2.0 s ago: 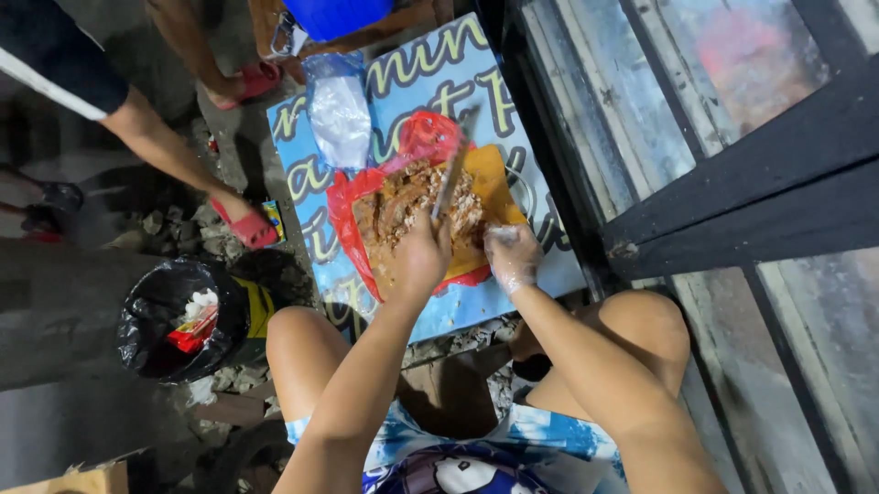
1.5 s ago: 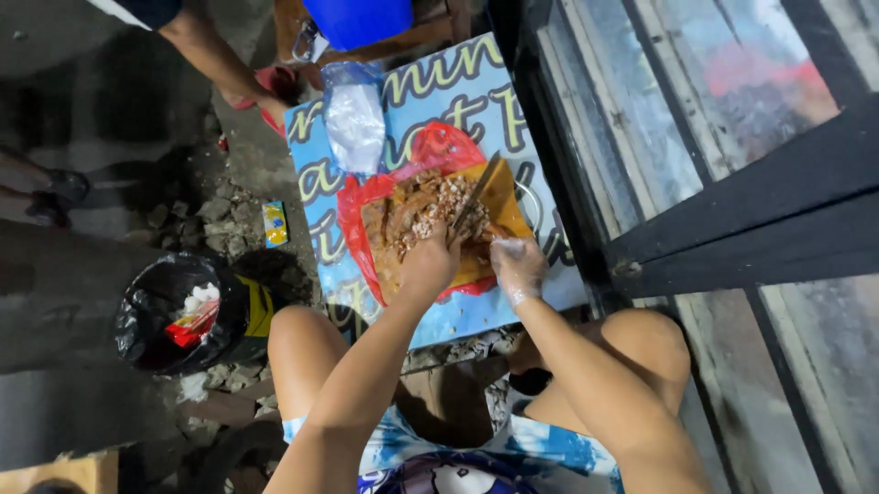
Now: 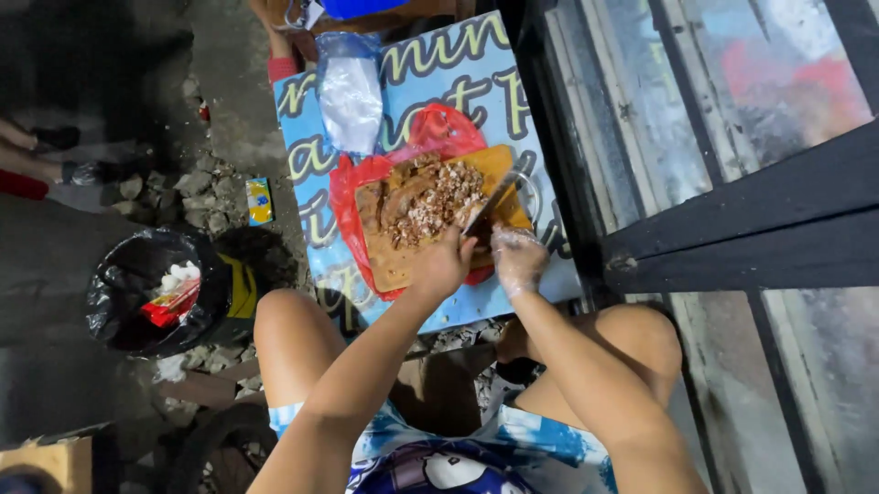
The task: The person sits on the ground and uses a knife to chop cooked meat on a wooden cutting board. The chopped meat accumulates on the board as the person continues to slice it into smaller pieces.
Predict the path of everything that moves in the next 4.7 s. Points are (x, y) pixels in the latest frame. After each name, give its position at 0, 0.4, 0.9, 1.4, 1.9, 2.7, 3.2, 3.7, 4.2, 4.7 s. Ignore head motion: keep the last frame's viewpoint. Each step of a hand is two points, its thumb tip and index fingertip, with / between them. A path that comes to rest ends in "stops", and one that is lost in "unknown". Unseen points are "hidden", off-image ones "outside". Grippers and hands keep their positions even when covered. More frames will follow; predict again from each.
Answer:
large dark-bladed knife: (490, 202) (502, 163) (460, 176) (449, 206) (460, 211) (475, 217) (470, 220) stops
left hand: (478, 240)/(465, 229) (480, 227)/(470, 214) (445, 226)/(441, 231) (437, 250)/(427, 264) (446, 253)/(439, 264) (457, 260)/(446, 263) (458, 262)/(446, 273) (457, 266)/(446, 275) (458, 268)/(446, 278) (456, 269)/(444, 282)
right hand: (496, 233)/(495, 236) (511, 231)/(505, 229) (467, 243)/(491, 216) (491, 236)/(496, 235) (484, 243)/(498, 231) (494, 235)/(504, 226) (490, 239)/(497, 233) stops

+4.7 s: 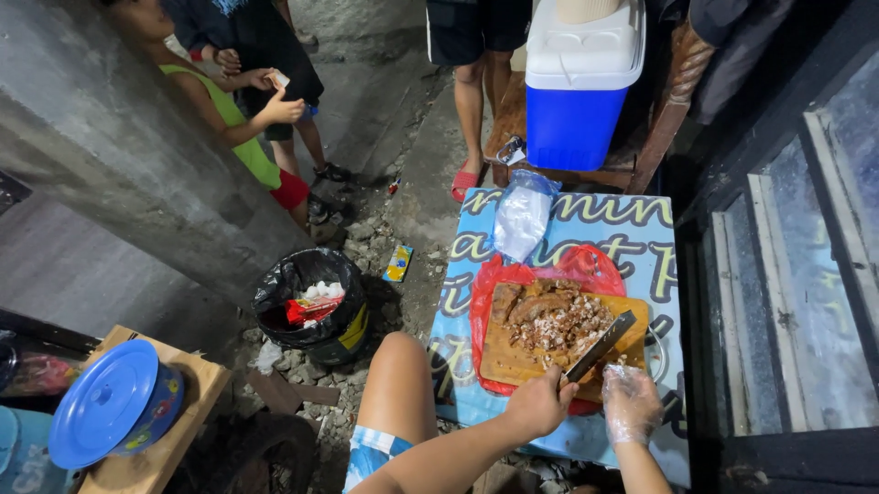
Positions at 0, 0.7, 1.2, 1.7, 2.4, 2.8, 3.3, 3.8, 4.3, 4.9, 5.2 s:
large dark-bladed knife: (597, 349) (596, 349) (598, 346) (628, 277) (620, 321) (642, 303) (618, 302) (613, 326) (613, 333) (623, 313) (620, 334)
left hand: (575, 383)/(557, 391) (574, 384)/(557, 391) (575, 381)/(559, 388) (599, 342)/(589, 327) (602, 365)/(587, 358) (611, 356)/(600, 341) (599, 357)/(585, 350) (596, 361)/(578, 355) (590, 367)/(572, 362) (596, 357)/(578, 351) (593, 366)/(577, 361)
right hand: (609, 373)/(618, 373) (610, 373)/(619, 373) (610, 372)/(618, 371) (606, 373)/(616, 378) (608, 372)/(618, 371) (638, 366)/(631, 365) (605, 367)/(617, 365) (606, 370)/(615, 371) (608, 374)/(618, 374) (603, 379)/(610, 373) (601, 374)/(612, 372)

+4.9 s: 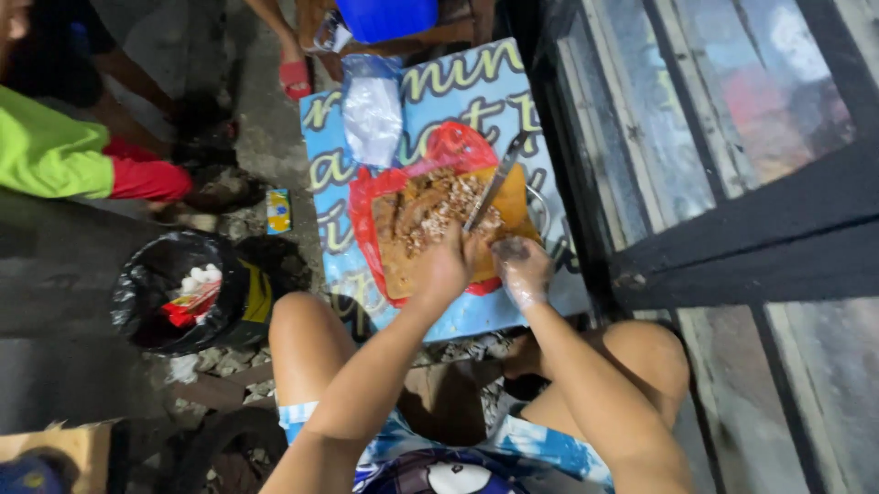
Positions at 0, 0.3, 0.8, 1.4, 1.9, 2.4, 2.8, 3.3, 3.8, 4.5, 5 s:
large dark-bladed knife: (493, 185) (497, 207) (504, 209) (501, 211) (493, 207) (493, 198) (489, 194) (495, 214) (493, 202) (495, 214) (498, 212)
left hand: (481, 240)/(465, 239) (481, 249)/(468, 249) (481, 252)/(471, 249) (489, 255)/(474, 254) (487, 255)/(473, 247) (481, 252)/(467, 248) (480, 251)/(466, 245) (481, 257)/(467, 253) (481, 248)/(468, 242) (478, 259)/(465, 258) (483, 254)/(468, 247)

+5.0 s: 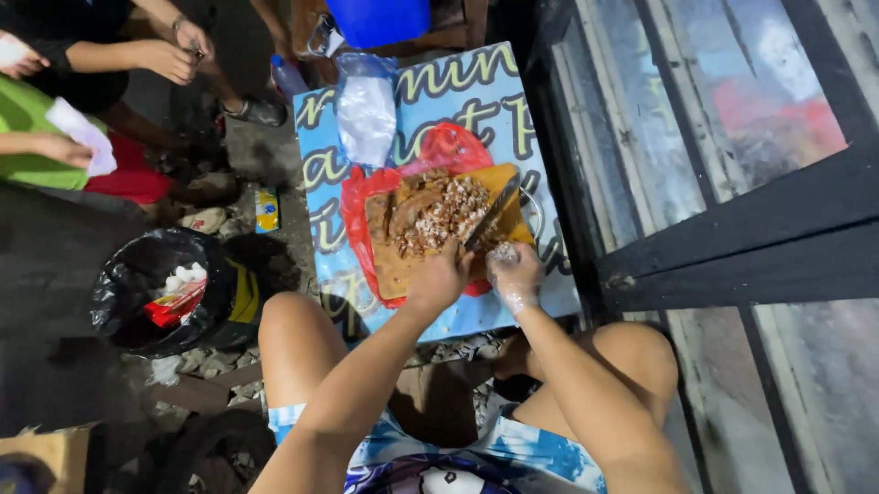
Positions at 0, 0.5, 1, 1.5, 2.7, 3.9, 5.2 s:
large dark-bladed knife: (489, 214) (475, 192) (479, 205) (480, 215) (475, 190) (471, 186) (467, 208)
left hand: (474, 256)/(458, 249) (466, 247)/(452, 243) (468, 253)/(455, 246) (463, 260)/(450, 257) (462, 245)/(448, 237) (456, 244)/(443, 238) (454, 265)/(440, 253)

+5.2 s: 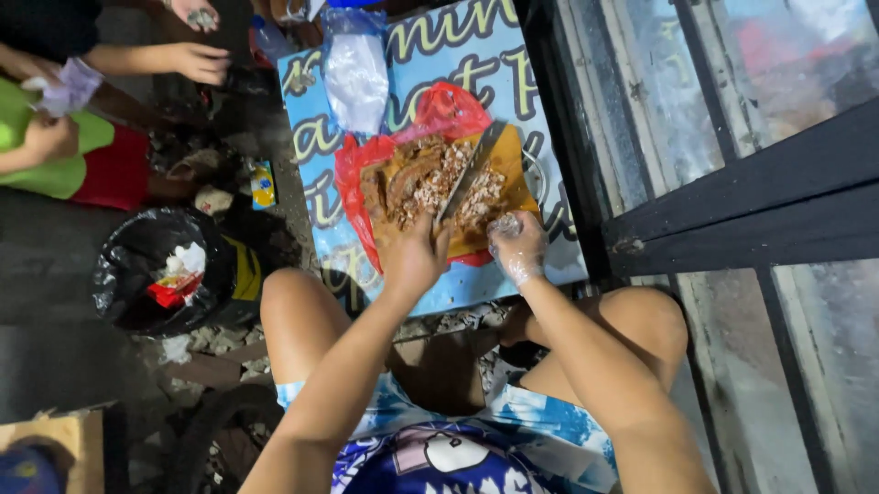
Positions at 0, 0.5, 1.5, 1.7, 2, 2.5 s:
large dark-bladed knife: (466, 174) (485, 181) (479, 190) stops
left hand: (455, 235)/(439, 224) (473, 234)/(460, 226) (469, 237)/(455, 239) stops

